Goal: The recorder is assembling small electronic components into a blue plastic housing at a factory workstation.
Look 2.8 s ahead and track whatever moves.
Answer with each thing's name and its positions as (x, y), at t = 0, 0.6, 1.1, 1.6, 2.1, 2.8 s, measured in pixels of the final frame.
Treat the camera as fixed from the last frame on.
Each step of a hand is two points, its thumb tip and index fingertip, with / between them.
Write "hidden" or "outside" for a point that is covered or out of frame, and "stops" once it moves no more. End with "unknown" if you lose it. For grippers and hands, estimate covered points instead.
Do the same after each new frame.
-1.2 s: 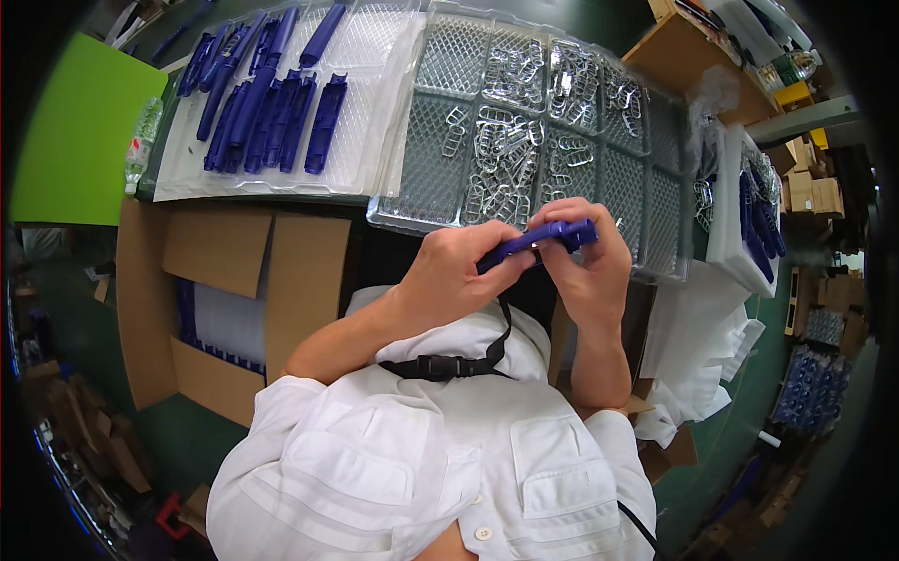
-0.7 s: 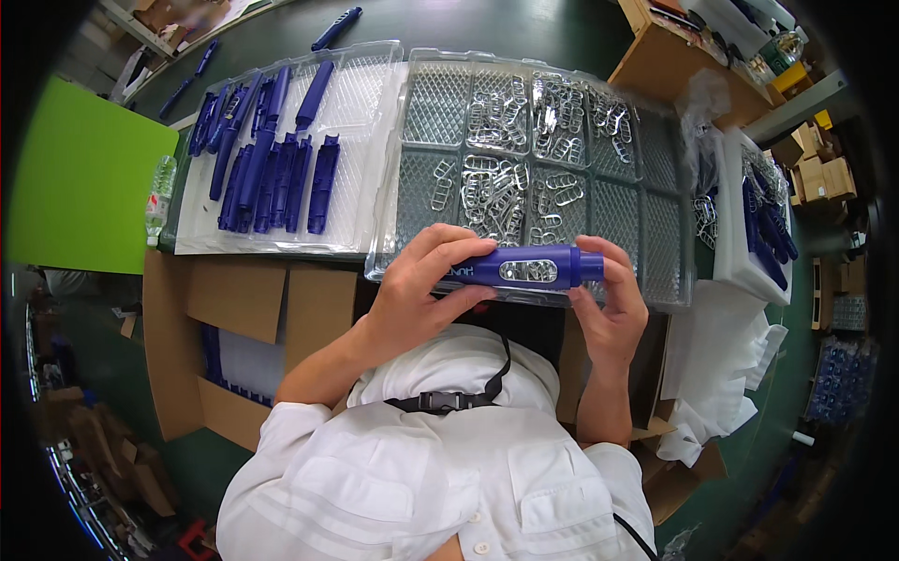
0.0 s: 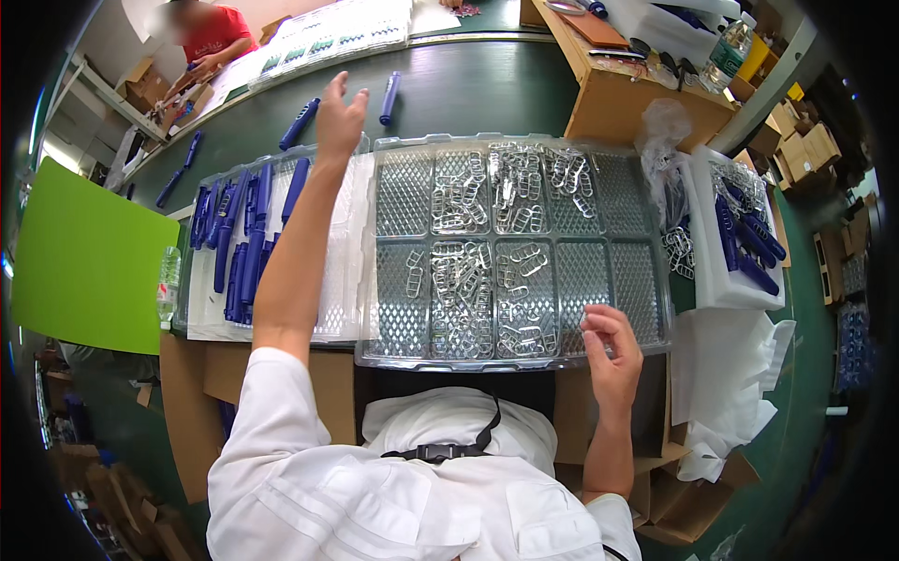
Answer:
blue plastic housing with oval opening: hidden hidden hidden hidden (299, 437) (477, 371)
small silver button frame: hidden hidden hidden hidden (499, 339) (471, 386)
left hand: (364, 89)/(345, 73) (235, 427)/(227, 421) (251, 383)/(240, 376) (255, 367)/(255, 362) (299, 454)/(293, 425) (453, 392)/(480, 362)
right hand: (591, 333)/(592, 320) (551, 170)/(556, 176) (553, 172)/(549, 162) (580, 190)/(579, 178) (506, 343)/(504, 320) (505, 380)/(496, 371)

